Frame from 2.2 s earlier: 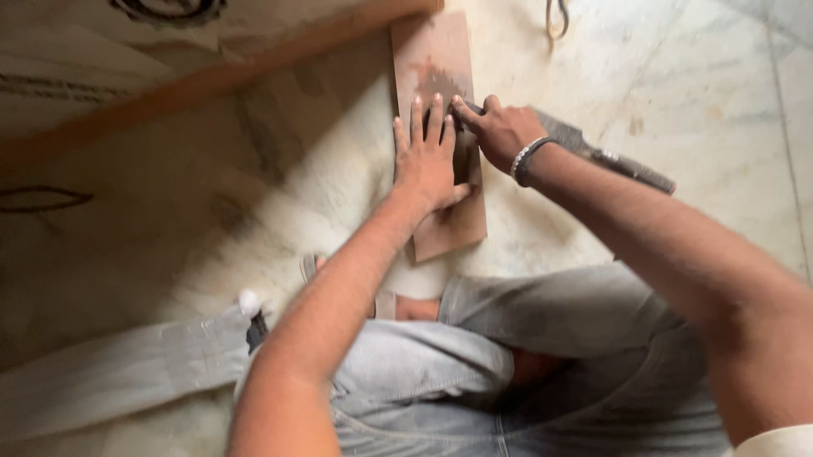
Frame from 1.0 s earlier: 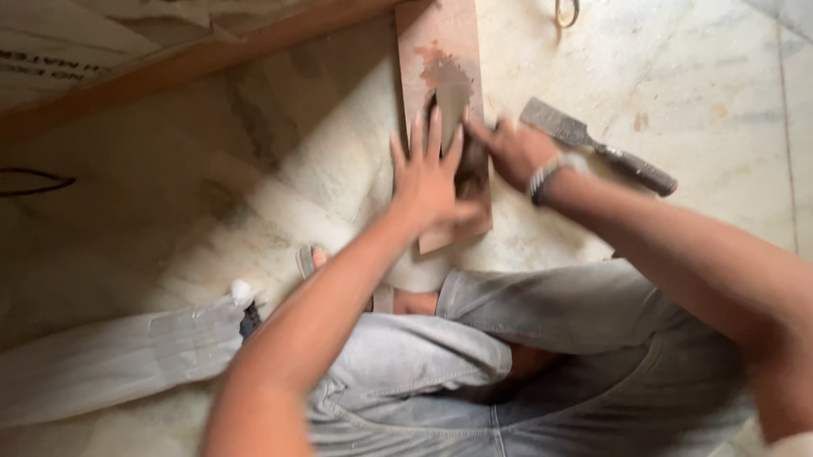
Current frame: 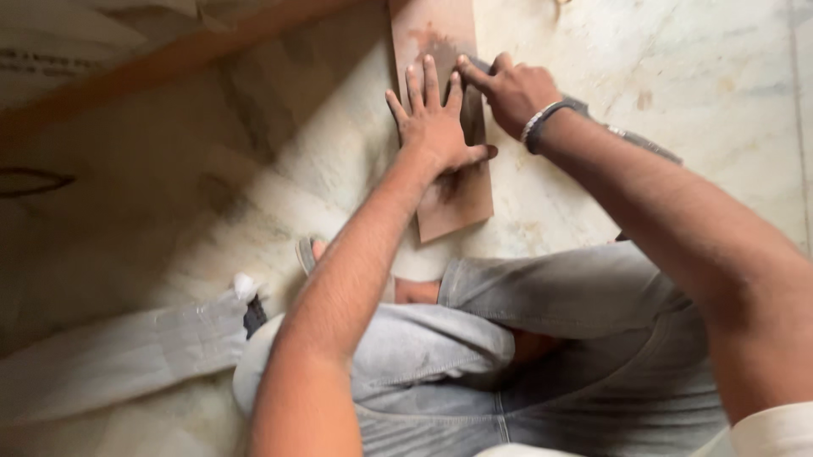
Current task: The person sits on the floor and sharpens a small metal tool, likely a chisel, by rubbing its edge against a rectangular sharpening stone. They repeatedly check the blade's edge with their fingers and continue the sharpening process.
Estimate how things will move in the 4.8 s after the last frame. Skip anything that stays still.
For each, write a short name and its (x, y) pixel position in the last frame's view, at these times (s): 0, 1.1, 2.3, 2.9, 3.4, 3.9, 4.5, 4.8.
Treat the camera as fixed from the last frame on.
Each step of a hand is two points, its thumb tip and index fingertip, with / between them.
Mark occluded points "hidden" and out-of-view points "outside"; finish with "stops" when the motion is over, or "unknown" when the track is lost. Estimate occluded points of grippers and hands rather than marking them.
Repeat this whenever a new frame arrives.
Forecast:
chisel with reddish-brown wooden handle: (533, 98) (550, 157) (550, 111) (559, 156) (560, 149) (559, 115) (551, 102) (558, 113)
left hand: (489, 161)/(451, 74) (483, 233)/(456, 144) (480, 179)/(462, 88) (493, 234)/(465, 139) (484, 224)/(462, 126) (480, 194)/(460, 96) (477, 167)/(452, 77) (481, 191)/(456, 98)
right hand: (497, 92)/(462, 62) (500, 153)/(464, 134) (502, 101)/(467, 78) (507, 144)/(468, 133) (505, 137)/(469, 123) (500, 103)/(463, 85) (499, 91)/(458, 69) (499, 103)/(461, 87)

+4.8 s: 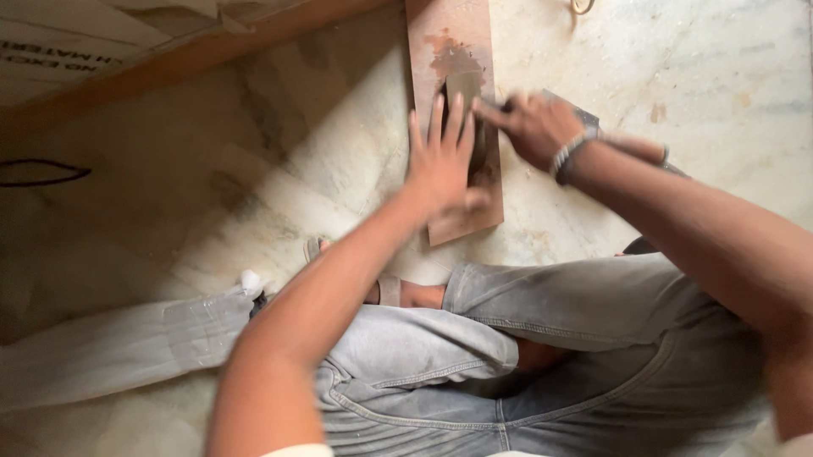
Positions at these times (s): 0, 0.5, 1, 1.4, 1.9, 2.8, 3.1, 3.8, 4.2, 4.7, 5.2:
chisel with reddish-brown wooden handle: (567, 132) (565, 94) (538, 180) (511, 184) (504, 188) (505, 182) (514, 176) (515, 169) (514, 178) (510, 186) (509, 188)
left hand: (488, 205)/(467, 115) (478, 149)/(467, 68) (426, 149)/(414, 109) (468, 174)/(465, 131) (465, 163)/(457, 109) (455, 157)/(450, 122) (449, 154)/(447, 127) (410, 129)/(429, 162) (439, 144)/(439, 121) (472, 168)/(485, 128) (474, 170)/(483, 140)
right hand: (509, 121)/(472, 105) (511, 78)/(472, 56) (502, 149)/(479, 118) (478, 144)/(462, 152) (474, 147)/(462, 161) (481, 140)/(464, 148) (488, 128)/(475, 119) (486, 142)/(472, 120) (505, 128)/(476, 173) (502, 138)/(492, 185) (497, 143)/(490, 189)

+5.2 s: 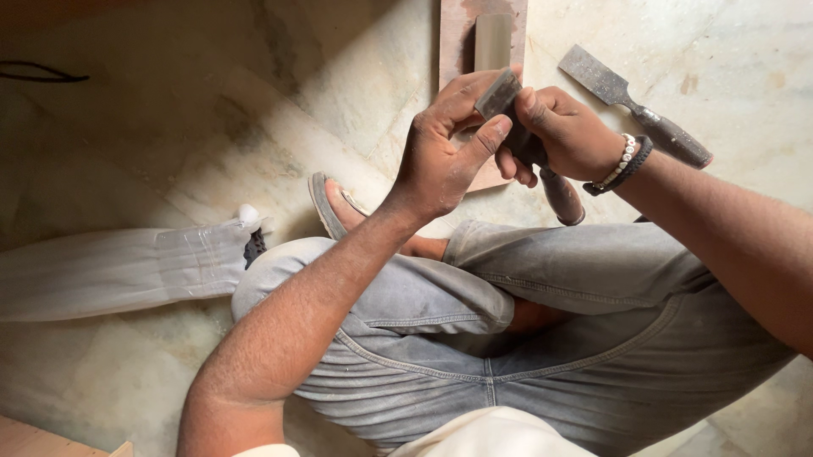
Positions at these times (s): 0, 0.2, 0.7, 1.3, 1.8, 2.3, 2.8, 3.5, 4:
chisel with reddish-brown wooden handle: (536, 150) (537, 147) (532, 150) (537, 150) (564, 167) (557, 158) (571, 163) (573, 154) (571, 154)
left hand: (504, 125)/(518, 91) (502, 125)/(510, 77) (500, 124)/(506, 75) (496, 122)/(494, 68) (491, 113)/(487, 103) (488, 119)/(484, 109) (487, 118)/(489, 107) (461, 88)/(465, 111) (472, 85)/(479, 131)
right hand: (531, 97)/(509, 149) (532, 97)/(508, 147) (522, 100)/(501, 150) (516, 105)/(499, 151) (503, 118)/(494, 162) (503, 125)/(495, 163) (519, 112)/(501, 149) (536, 86)/(510, 132) (535, 85)/(508, 134)

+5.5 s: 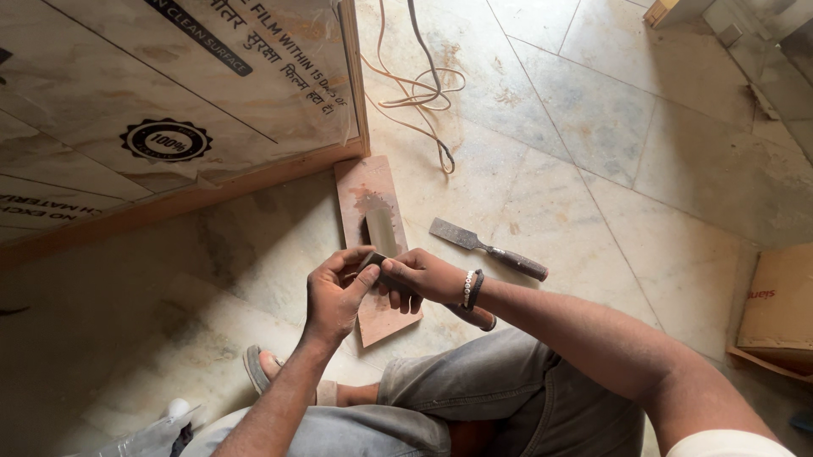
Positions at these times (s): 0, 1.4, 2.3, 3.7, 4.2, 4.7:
left hand: (375, 268)/(374, 251) (375, 267)/(383, 262) (376, 267)/(385, 274) (369, 267)/(374, 251) stops

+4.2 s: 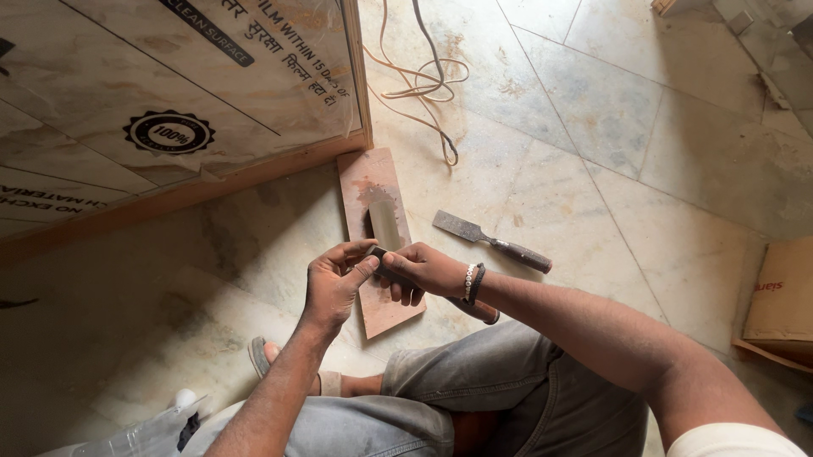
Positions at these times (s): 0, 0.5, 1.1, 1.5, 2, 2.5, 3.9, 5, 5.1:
left hand: (374, 261)/(376, 245) (374, 259)/(375, 250) (377, 257)/(382, 261) (378, 259)/(383, 245) (376, 258)/(378, 243) (378, 255)/(384, 270) (367, 248)/(373, 257) (379, 254)/(387, 251) (383, 256)/(391, 252)

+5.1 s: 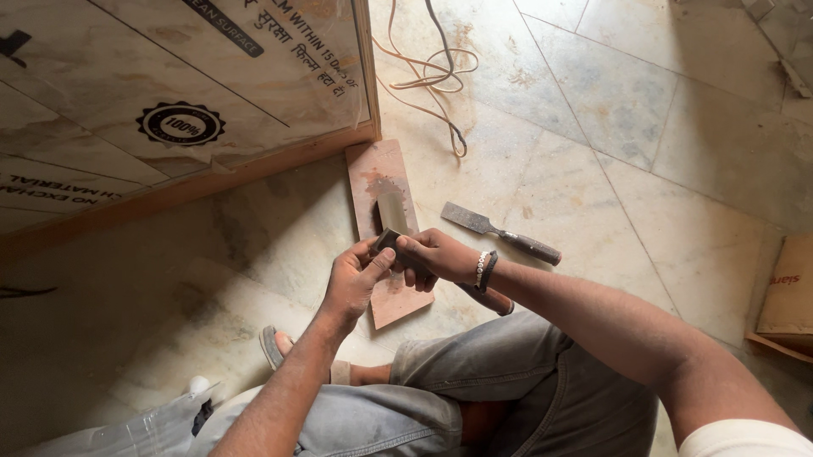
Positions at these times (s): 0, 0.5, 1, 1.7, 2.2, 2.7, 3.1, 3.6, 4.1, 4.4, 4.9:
left hand: (391, 252)/(399, 248) (382, 247)/(388, 234) (383, 248)/(390, 242) (383, 248)/(386, 259) (388, 249)/(396, 244) (387, 249)/(390, 258) (384, 249)/(388, 236) (384, 249)/(388, 231) (383, 247)/(388, 232) (384, 248)/(391, 239) (385, 250)/(388, 229)

